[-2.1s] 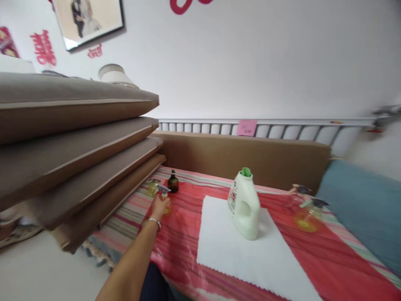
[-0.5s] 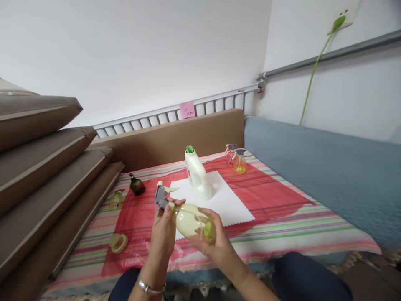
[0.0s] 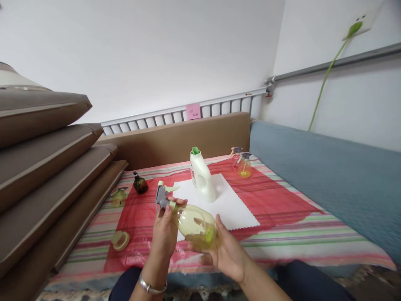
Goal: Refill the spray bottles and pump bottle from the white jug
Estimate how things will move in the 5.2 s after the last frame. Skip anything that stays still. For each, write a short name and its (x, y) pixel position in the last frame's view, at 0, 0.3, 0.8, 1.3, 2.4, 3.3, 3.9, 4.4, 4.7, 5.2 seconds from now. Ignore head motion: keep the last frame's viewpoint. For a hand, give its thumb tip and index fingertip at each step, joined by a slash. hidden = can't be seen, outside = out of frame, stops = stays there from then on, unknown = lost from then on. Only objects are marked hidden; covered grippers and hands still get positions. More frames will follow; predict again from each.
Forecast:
yellow translucent spray bottle: (196, 227) (193, 225) (218, 223) (190, 220) (191, 222) (189, 222) (188, 226) stops
grey trigger spray head with tube: (164, 196) (157, 194) (120, 193) (171, 207) (175, 205) (175, 209) stops
white jug with green spout: (202, 176) (202, 176) (202, 176) (202, 176) (202, 176) (220, 189) (249, 222) (246, 215) (245, 211) (244, 208)
left hand: (168, 202)/(171, 199) (163, 200)/(166, 197) (133, 191)/(135, 197) (181, 208)/(179, 201) (181, 204)/(183, 202) (181, 207)/(184, 206) stops
right hand: (212, 222)/(196, 215) (203, 245)/(203, 212) (231, 229)/(220, 216) (191, 236)/(195, 209) (195, 229)/(193, 210) (217, 181)/(220, 181) (239, 210)/(240, 205) (230, 208)/(232, 202) (227, 207)/(231, 198) (225, 205)/(230, 197)

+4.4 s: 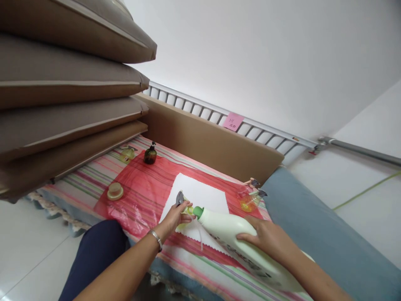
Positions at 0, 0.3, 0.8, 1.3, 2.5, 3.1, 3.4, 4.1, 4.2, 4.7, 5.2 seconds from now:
white jug with green spout: (249, 247) (251, 243) (253, 240) (253, 240) (253, 239) (254, 238) (254, 238) (254, 237) (253, 237) (253, 238) (246, 235)
right hand: (239, 232)/(241, 227) (238, 229)/(243, 224) (237, 227)/(244, 222) (237, 225)/(245, 221) (237, 224)/(244, 219) (236, 224)/(244, 218) (236, 224)/(244, 218) (236, 222)/(244, 217) (236, 222)/(243, 217) (236, 224)/(244, 219) (243, 217)/(244, 216)

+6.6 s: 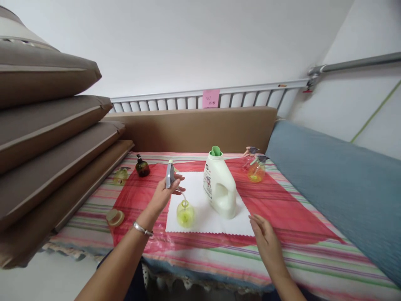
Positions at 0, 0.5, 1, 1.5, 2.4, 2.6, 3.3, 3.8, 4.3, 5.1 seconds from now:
grey trigger spray head with tube: (170, 175) (172, 173) (180, 193) (180, 190) (164, 197) (172, 197) (169, 196) (171, 199) stops
white jug with green spout: (220, 184) (220, 184) (220, 184) (220, 184) (220, 184) (219, 183) (238, 212) (244, 222) (243, 217) (240, 213)
left hand: (180, 179)/(183, 178) (182, 177)/(183, 176) (189, 198)/(188, 195) (189, 195)/(189, 194) (172, 197)/(176, 195) (178, 196)/(184, 194) (175, 196)/(181, 197) (177, 198)/(184, 199) stops
right hand: (252, 221)/(251, 216) (249, 236)/(246, 230) (241, 248)/(237, 244) (237, 251)/(232, 248) (231, 198)/(239, 190) (223, 190)/(227, 191) (237, 197)/(240, 192) (237, 210)/(237, 201) (229, 207)/(232, 200) (225, 205)/(229, 197)

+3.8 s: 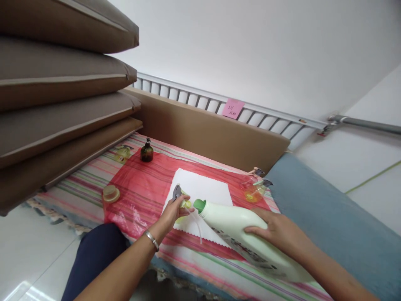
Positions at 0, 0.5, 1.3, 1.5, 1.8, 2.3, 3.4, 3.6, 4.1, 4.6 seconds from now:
white jug with green spout: (251, 238) (252, 234) (255, 230) (255, 229) (255, 228) (255, 227) (240, 211) (231, 194) (213, 179) (213, 178)
left hand: (185, 195)/(189, 197) (186, 196)/(190, 197) (186, 197)/(191, 198) (186, 197)/(191, 198) (186, 197)/(191, 198) (187, 197)/(191, 199) (178, 192)/(182, 193) stops
right hand: (246, 225)/(245, 216) (239, 220)/(241, 213) (237, 217)/(241, 210) (237, 217)/(243, 211) (236, 216)/(242, 210) (236, 216)/(243, 210) (247, 199)/(250, 199) (241, 191)/(243, 195) (217, 179)/(220, 186) (221, 196)/(223, 193)

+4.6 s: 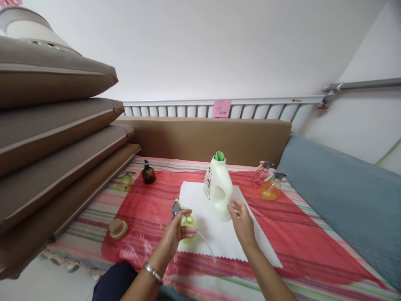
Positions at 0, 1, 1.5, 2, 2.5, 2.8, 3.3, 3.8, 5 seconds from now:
yellow translucent spray bottle: (189, 231) (190, 232) (190, 232) (191, 233) (182, 224) (181, 218) (206, 249) (218, 300) outside
grey trigger spray head with tube: (177, 208) (175, 185) (185, 211) (185, 208) (166, 204) (157, 198) (160, 202) (166, 213) (159, 214)
left hand: (182, 211)/(189, 210) (185, 191)/(187, 189) (194, 218)/(193, 216) (194, 219)/(192, 216) (178, 210)/(178, 210) (171, 203)/(171, 204) (176, 212)/(183, 211) (181, 230)/(191, 230) (172, 221)/(183, 226)
right hand: (230, 206)/(232, 201) (229, 252)/(228, 245) (226, 259)/(223, 253) (212, 258)/(209, 250) (181, 239)/(188, 215) (180, 231)/(190, 209) (205, 250)/(213, 223) (229, 276)/(199, 252) outside/(205, 249)

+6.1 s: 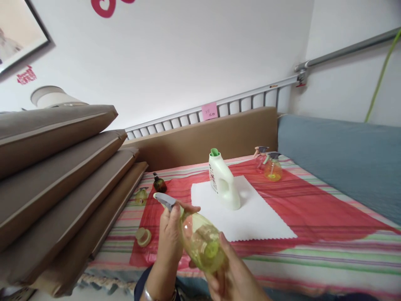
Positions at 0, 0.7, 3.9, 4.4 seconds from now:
right hand: (216, 233)/(195, 236) (220, 238)/(201, 252) unknown

